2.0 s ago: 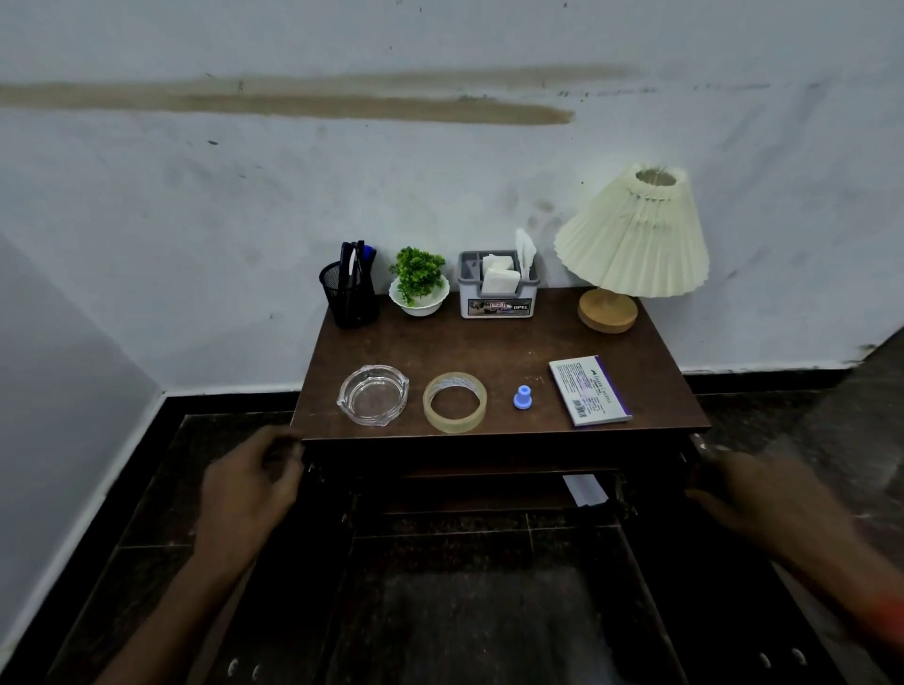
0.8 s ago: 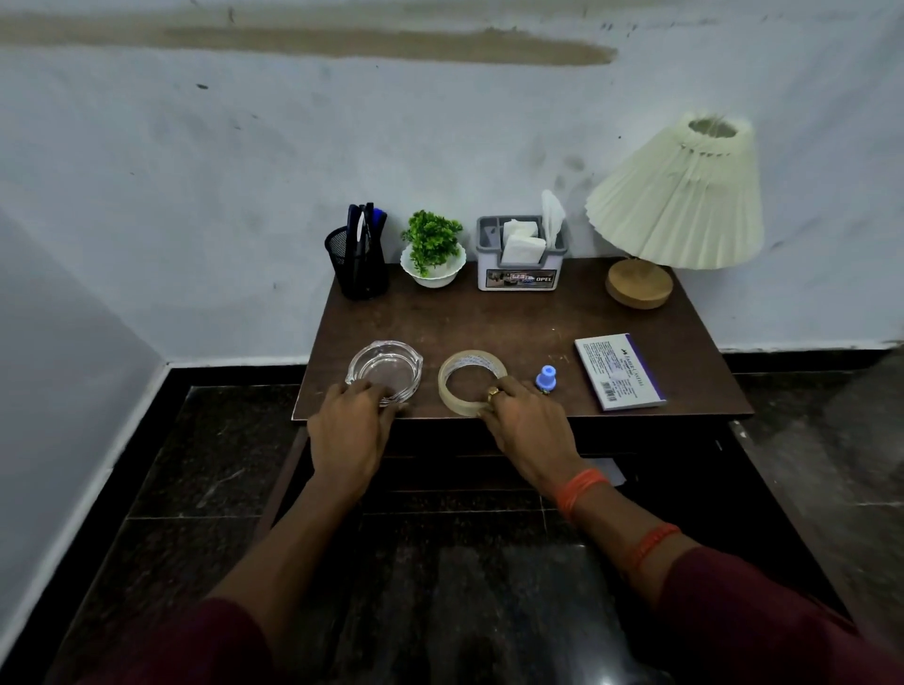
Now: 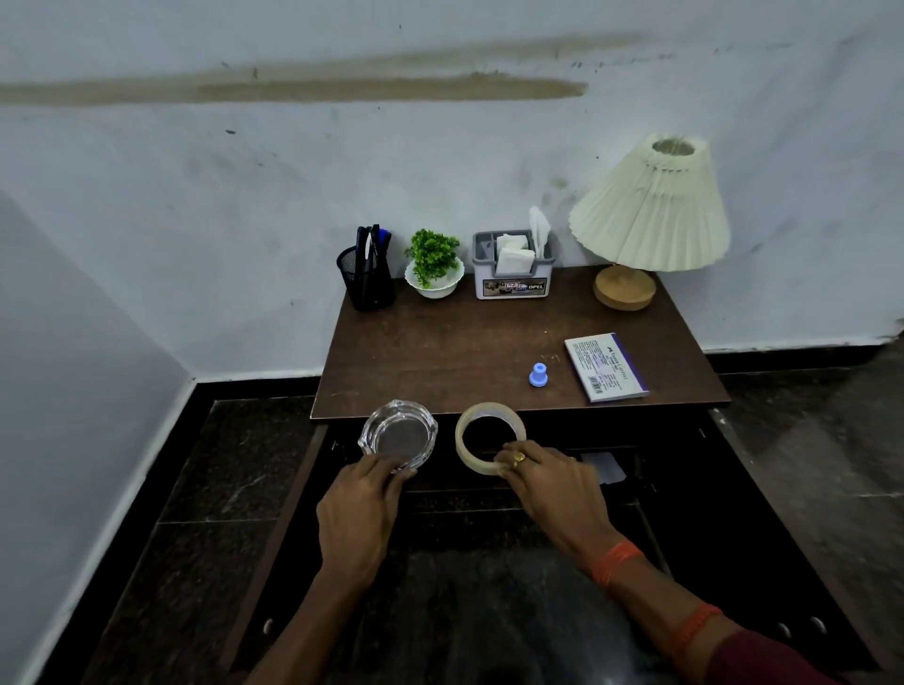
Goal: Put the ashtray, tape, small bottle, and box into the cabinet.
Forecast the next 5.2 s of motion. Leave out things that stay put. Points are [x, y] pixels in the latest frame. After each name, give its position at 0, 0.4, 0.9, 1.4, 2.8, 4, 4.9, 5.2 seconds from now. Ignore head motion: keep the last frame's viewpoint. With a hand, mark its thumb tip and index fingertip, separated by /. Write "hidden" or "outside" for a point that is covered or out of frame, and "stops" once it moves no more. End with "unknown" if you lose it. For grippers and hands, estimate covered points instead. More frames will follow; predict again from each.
clear glass ashtray: [398, 435] [400, 481] [408, 451] [411, 442] hidden hidden hidden hidden
roll of beige tape: [490, 436] [489, 469] [476, 443] [467, 437] hidden [460, 432] stops
small blue bottle: [538, 376] [538, 376] [538, 376] [538, 376] [538, 376] [544, 395] [522, 461] [519, 427]
flat white and purple box: [606, 367] [606, 367] [606, 367] [606, 367] [606, 367] [608, 389] [603, 467] [590, 434]
left hand: [409, 477]/[402, 469] [413, 526]/[406, 517] [417, 486]/[413, 482] [416, 465]/[412, 460] [536, 412]/[514, 406] [554, 393]/[533, 391] [533, 460]/[515, 456] [523, 429]/[499, 445]
right hand: [502, 470]/[501, 459] [505, 507]/[503, 498] [488, 460]/[490, 462] [485, 444]/[487, 449] [610, 412]/[638, 390] [587, 420]/[644, 391] [589, 502]/[633, 474] [576, 459]/[607, 441]

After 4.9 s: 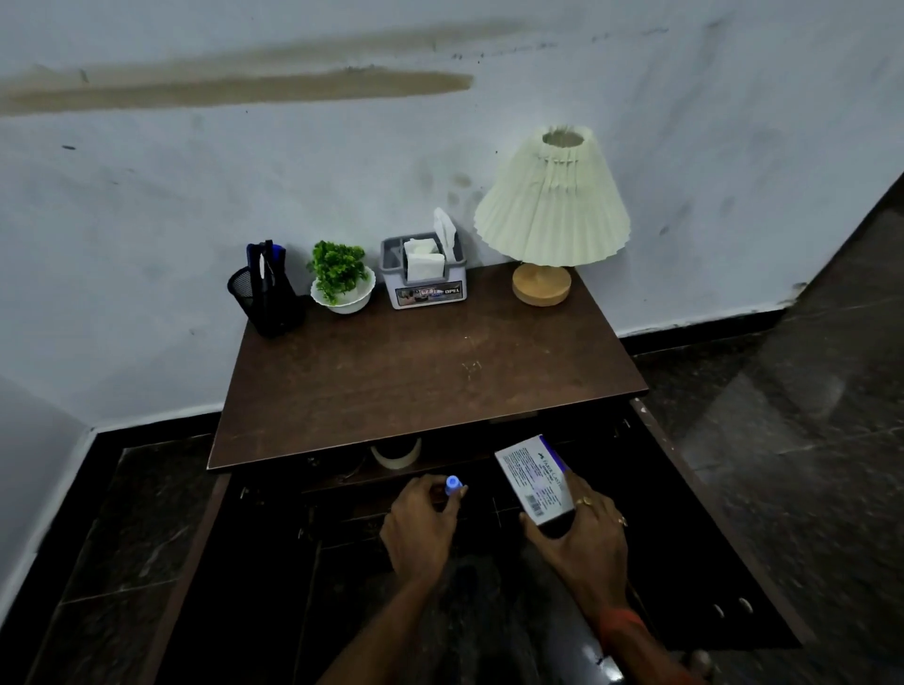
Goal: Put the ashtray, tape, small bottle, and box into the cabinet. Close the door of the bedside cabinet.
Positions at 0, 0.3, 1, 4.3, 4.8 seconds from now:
small blue bottle: [452, 486] [452, 447] hidden [450, 448] [450, 448]
flat white and purple box: [537, 479] [526, 442] hidden [519, 439] [519, 439]
dark brown cabinet door: [223, 593] [223, 593] [223, 593] hidden [289, 589]
dark brown cabinet door: [685, 537] [685, 537] [685, 537] hidden [656, 545]
left hand: [465, 481]/[448, 479] [458, 445]/[436, 464] [449, 460]/[434, 456] unknown
right hand: [526, 518]/[569, 479] [514, 468]/[545, 444] [500, 459]/[534, 462] unknown

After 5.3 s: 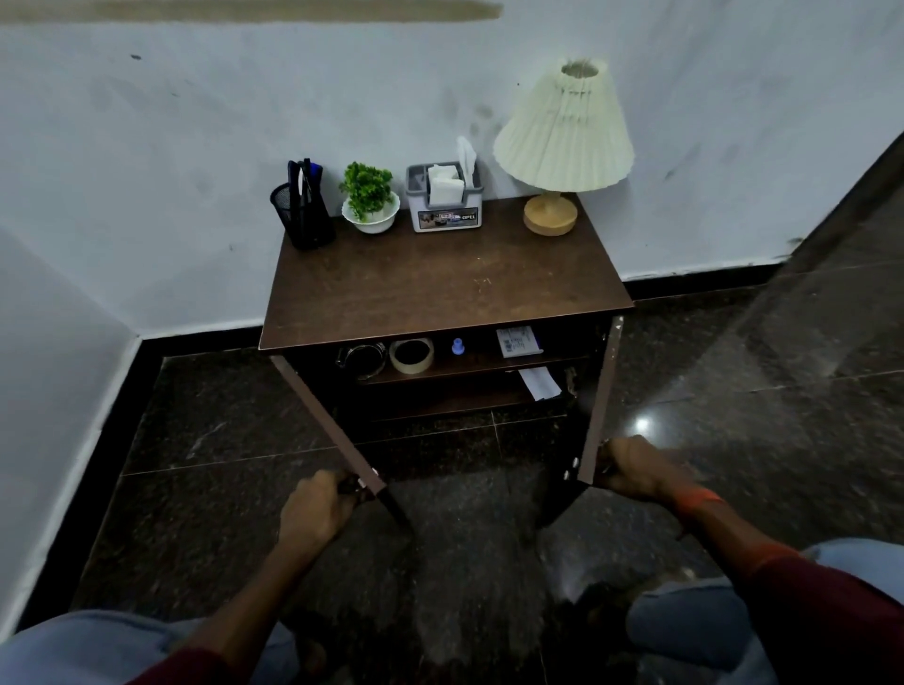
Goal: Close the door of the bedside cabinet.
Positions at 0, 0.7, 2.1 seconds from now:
dark brown cabinet door: [343, 435] [365, 396] [365, 373]
dark brown cabinet door: [589, 419] [541, 368] [536, 354]
left hand: [363, 491]/[358, 485] [430, 413]/[418, 411] [440, 362]/[427, 367]
right hand: [588, 482]/[594, 477] [489, 401]/[496, 402] [471, 361]/[476, 360]

